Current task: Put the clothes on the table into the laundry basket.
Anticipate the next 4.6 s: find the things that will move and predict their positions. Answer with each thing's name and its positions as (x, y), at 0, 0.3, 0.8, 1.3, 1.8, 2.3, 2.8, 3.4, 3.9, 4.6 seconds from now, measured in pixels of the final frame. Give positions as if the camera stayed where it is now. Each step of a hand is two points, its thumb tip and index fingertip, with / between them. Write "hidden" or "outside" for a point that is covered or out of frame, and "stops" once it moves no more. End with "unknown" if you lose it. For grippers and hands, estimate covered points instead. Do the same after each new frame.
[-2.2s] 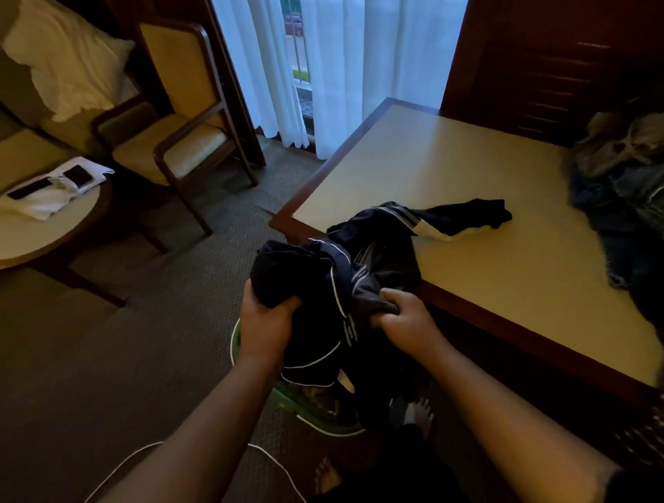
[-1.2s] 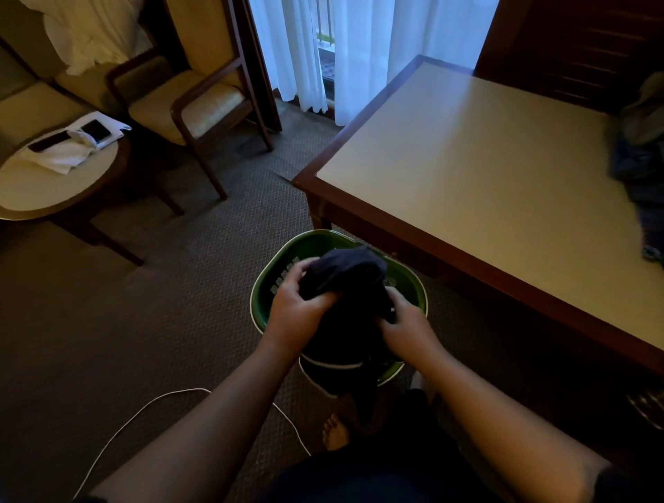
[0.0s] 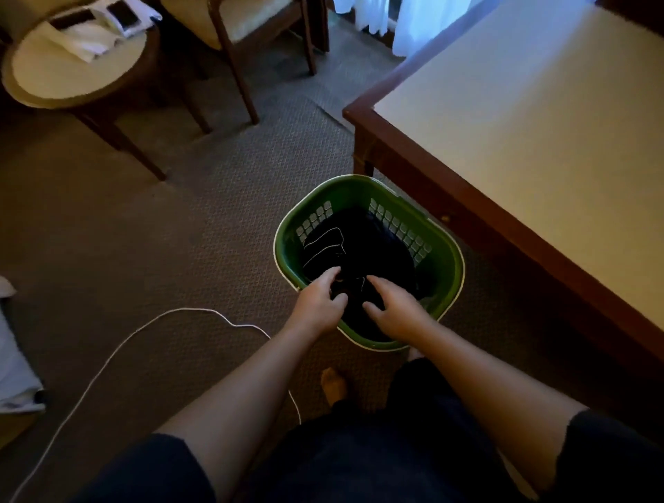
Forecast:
left hand: (344, 292)/(339, 262) (344, 278)/(324, 256) (364, 273)/(334, 246) (352, 282)/(336, 273) (367, 290)/(345, 285) (359, 284)/(348, 280) (398, 259)/(387, 236) (545, 223)/(545, 178) outside outside
right hand: (365, 303)/(369, 272) (361, 280)/(354, 252) (370, 268)/(344, 249) (360, 278)/(343, 267) (383, 299)/(369, 273) (381, 283)/(370, 266) (414, 279)/(406, 245) (558, 252)/(570, 198) outside outside

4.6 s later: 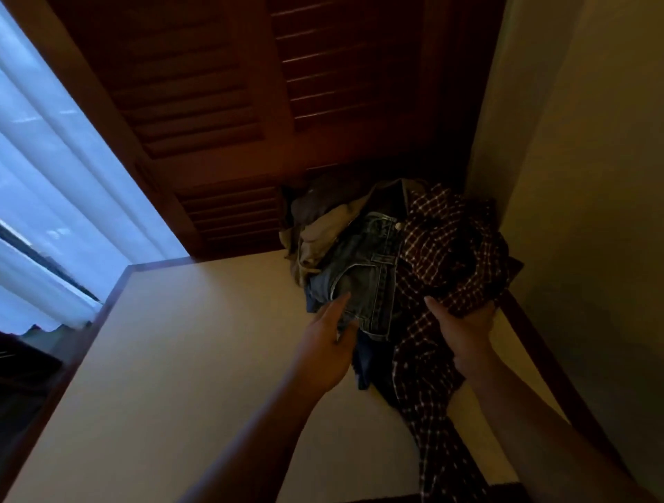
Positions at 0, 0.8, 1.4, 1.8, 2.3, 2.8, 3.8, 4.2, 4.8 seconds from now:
plaid shirt: (441, 280) (364, 357) (320, 275) (314, 279) (217, 354) (134, 429) outside outside outside
dark gray garment: (327, 197) (327, 197) (327, 197) (327, 197) (327, 197) (222, 288) (99, 411) (118, 435) outside
khaki pants: (327, 230) (327, 230) (327, 230) (327, 230) (335, 275) (184, 442) stops
left hand: (352, 318)/(347, 290) (324, 322)/(339, 313) (326, 280)/(298, 243) (295, 274)/(265, 253) (202, 344)/(168, 324) (144, 406)/(110, 381) outside outside outside
right hand: (422, 295)/(485, 295) (355, 330)/(369, 272) (338, 214)/(330, 219) (350, 232)/(353, 216) (241, 294)/(233, 297) (203, 308)/(227, 283) outside outside/(94, 426) outside

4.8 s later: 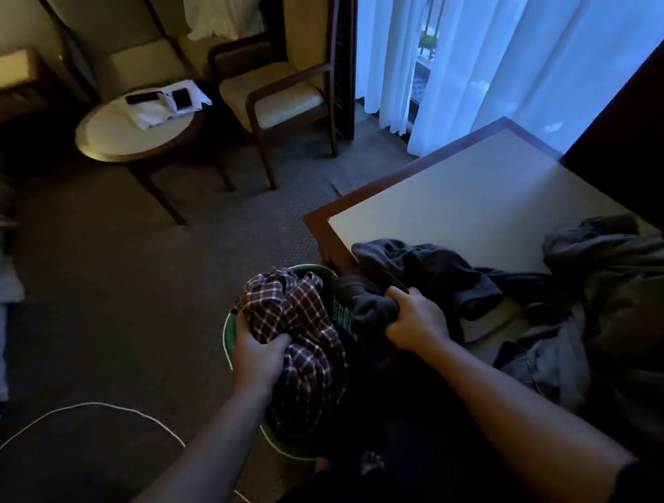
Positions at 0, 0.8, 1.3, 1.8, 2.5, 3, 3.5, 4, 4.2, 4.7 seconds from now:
plaid shirt: (298, 337) (334, 369) (366, 352) (330, 364) (284, 339) (271, 353) stops
dark gray garment: (410, 285) (419, 334) (463, 309) (393, 303) (366, 360) (289, 393) (282, 401) (311, 416) (311, 416) (320, 405)
left hand: (291, 332)/(255, 309) (328, 361)/(282, 326) (369, 346)/(330, 300) (337, 323)/(309, 294) (275, 318)/(224, 299) (275, 373)/(275, 336) (273, 369)/(286, 377) (279, 403)/(291, 375) (285, 408)/(295, 380) (285, 433)/(291, 409)
right hand: (387, 325)/(388, 308) (466, 374)/(473, 323) (506, 324)/(525, 294) (422, 321)/(435, 287) (381, 384)/(400, 356) (307, 409)/(313, 393) (290, 421)/(316, 381) (325, 454)/(354, 402) (313, 443)/(343, 402) (313, 438)/(336, 458)

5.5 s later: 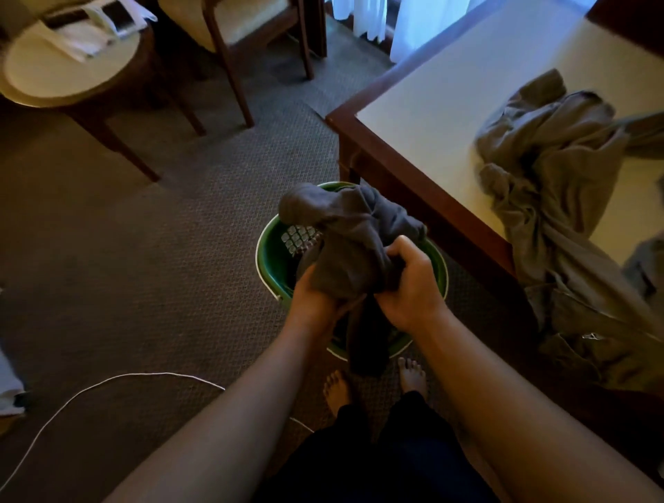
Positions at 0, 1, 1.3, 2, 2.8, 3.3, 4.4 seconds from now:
dark gray garment: (351, 249) (360, 279) (359, 280) (371, 274) (371, 274) (371, 274) hidden
khaki pants: (560, 202) (560, 202) (560, 202) (560, 202) (560, 202) (586, 193) outside
left hand: (343, 271)/(343, 257) (339, 324)/(346, 287) (339, 336)/(347, 303) (342, 309)/(348, 280) (555, 232)/(558, 201) (645, 173)/(562, 137) outside
right hand: (379, 246)/(374, 252) (364, 355)/(367, 329) (370, 370)/(369, 356) (395, 305)/(403, 286) (537, 285)/(570, 243) (637, 270)/(620, 259) outside

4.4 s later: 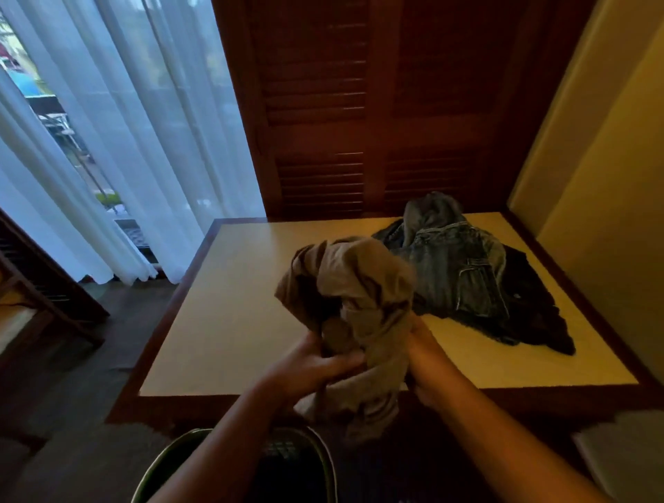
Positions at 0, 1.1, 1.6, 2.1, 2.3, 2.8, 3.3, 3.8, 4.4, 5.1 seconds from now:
khaki pants: (355, 316) (340, 288) (312, 295) (300, 310) (303, 316) (295, 341) (239, 432) outside outside outside
blue jeans: (451, 264) (446, 245) (444, 246) (432, 282) (433, 323) (426, 338) (338, 417) outside (256, 489) (213, 474)
left hand: (360, 341)/(354, 318) (373, 270)/(360, 258) (363, 292)/(364, 283) (361, 309)/(353, 317) (356, 320)/(347, 327) (339, 357)/(320, 341) (268, 470)/(263, 446) outside outside outside
right hand: (383, 329)/(374, 319) (450, 245)/(458, 256) (434, 236)/(442, 238) (433, 278)/(432, 268) (449, 311)/(422, 294) (417, 323)/(405, 303) (343, 407)/(333, 381) outside (273, 468)/(277, 463) (223, 449)/(221, 446)

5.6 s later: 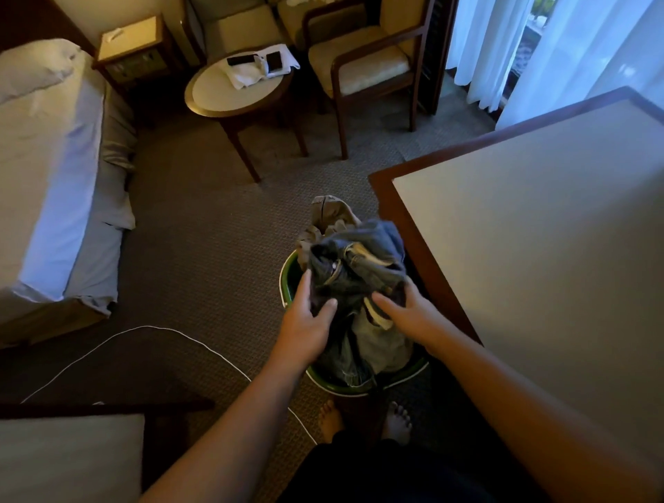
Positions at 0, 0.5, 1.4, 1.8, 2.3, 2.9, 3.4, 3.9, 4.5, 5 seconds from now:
khaki pants: (327, 218) (327, 218) (327, 218) (327, 218) (327, 218) (327, 218) (327, 218) (327, 218) (302, 247) (315, 267)
blue jeans: (358, 296) (362, 315) (355, 319) (343, 314) (348, 302) (345, 302) (363, 327) (352, 315) stops
left hand: (340, 294)/(314, 261) (363, 340)/(364, 311) (311, 351)/(321, 329) (330, 337)/(333, 319) (314, 330)/(316, 305) (343, 329)/(324, 278) (360, 333)/(344, 299) (346, 296)/(333, 288) (308, 258)/(311, 255) (338, 294)/(316, 279)
right hand: (373, 295)/(391, 275) (393, 332)/(421, 327) (418, 353)/(414, 368) (361, 280)/(349, 296) (341, 297)/(362, 281) (352, 334)/(363, 278) (372, 327)/(363, 301) (347, 272)/(363, 257) (347, 274)/(344, 260) (348, 295)/(363, 269)

